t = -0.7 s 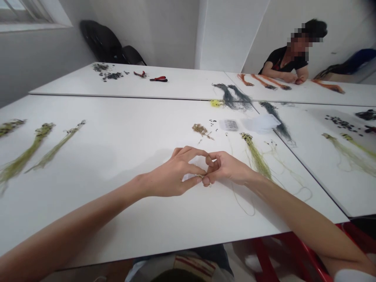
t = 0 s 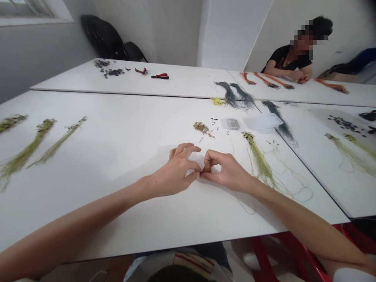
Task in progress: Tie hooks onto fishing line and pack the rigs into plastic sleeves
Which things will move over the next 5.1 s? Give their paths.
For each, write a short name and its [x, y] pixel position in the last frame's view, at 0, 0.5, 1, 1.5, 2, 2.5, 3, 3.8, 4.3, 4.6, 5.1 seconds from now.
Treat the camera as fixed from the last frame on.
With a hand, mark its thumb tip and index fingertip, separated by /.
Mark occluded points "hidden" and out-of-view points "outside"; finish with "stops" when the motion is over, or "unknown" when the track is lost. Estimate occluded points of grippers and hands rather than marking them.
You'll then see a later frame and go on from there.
hook rig with yellow-green line: [200, 174] [200, 166] [200, 168] [193, 167] stops
left hand: [197, 172]/[200, 179] [197, 167]/[198, 174] [196, 168]/[199, 175] [192, 169]/[193, 176] [188, 169]/[185, 177] [190, 169]/[187, 177] [189, 170]/[184, 179] [187, 168]/[183, 178] [185, 165]/[182, 174] [185, 163]/[183, 173] [189, 167]/[186, 174]
right hand: [204, 176]/[210, 170] [206, 171]/[203, 167] [204, 172]/[206, 165] [199, 175]/[193, 167] [198, 179]/[188, 165] [200, 177]/[190, 166] [198, 176]/[191, 171] [195, 170]/[192, 175] stops

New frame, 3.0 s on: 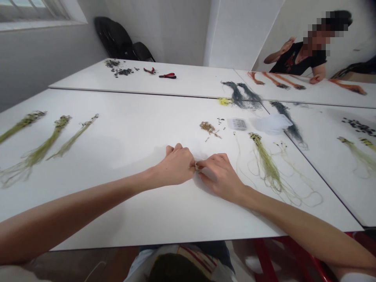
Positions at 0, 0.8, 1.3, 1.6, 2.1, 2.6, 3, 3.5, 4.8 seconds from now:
left hand: [195, 167]/[190, 176] [193, 166]/[189, 175] [191, 162]/[188, 171] [191, 160]/[189, 170] [195, 165]/[192, 172] [194, 164]/[191, 170] [194, 164]/[193, 169] [189, 172]/[189, 175] [192, 179]/[192, 174]

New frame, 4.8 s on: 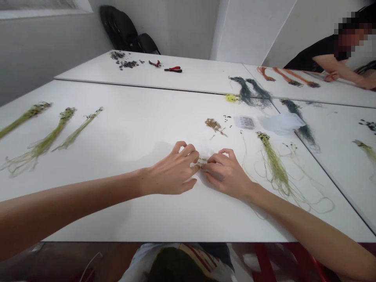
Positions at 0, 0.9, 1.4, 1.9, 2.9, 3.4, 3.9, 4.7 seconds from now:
left hand: [196, 177]/[195, 172] [197, 177]/[195, 172] [187, 174]/[193, 170] [188, 173]/[193, 171] [190, 166]/[186, 166] [189, 165]/[186, 166] [188, 164]/[185, 166] [193, 171]/[199, 168]

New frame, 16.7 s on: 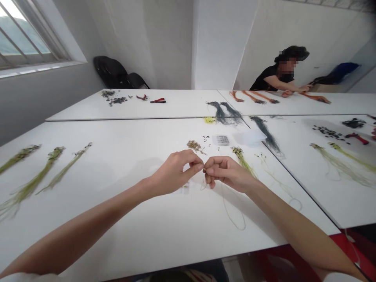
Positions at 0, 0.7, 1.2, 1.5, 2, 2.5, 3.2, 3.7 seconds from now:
hook rig with thin looped line: [204, 169] [202, 170] [207, 166] [212, 160] [240, 139] [222, 152] [216, 157] [213, 162]
left hand: [202, 166]/[201, 172] [199, 165]/[199, 171] [203, 168]/[209, 165] [211, 184]/[212, 192] [205, 187]/[207, 194] [194, 157]/[195, 157] [196, 158]/[200, 156] [195, 158]/[199, 160]
right hand: [208, 172]/[206, 173] [205, 174]/[205, 174] [209, 162]/[208, 165] [214, 154]/[214, 159] [240, 137]/[239, 141] [224, 151]/[224, 154] [219, 158]/[218, 160] [215, 162]/[215, 164]

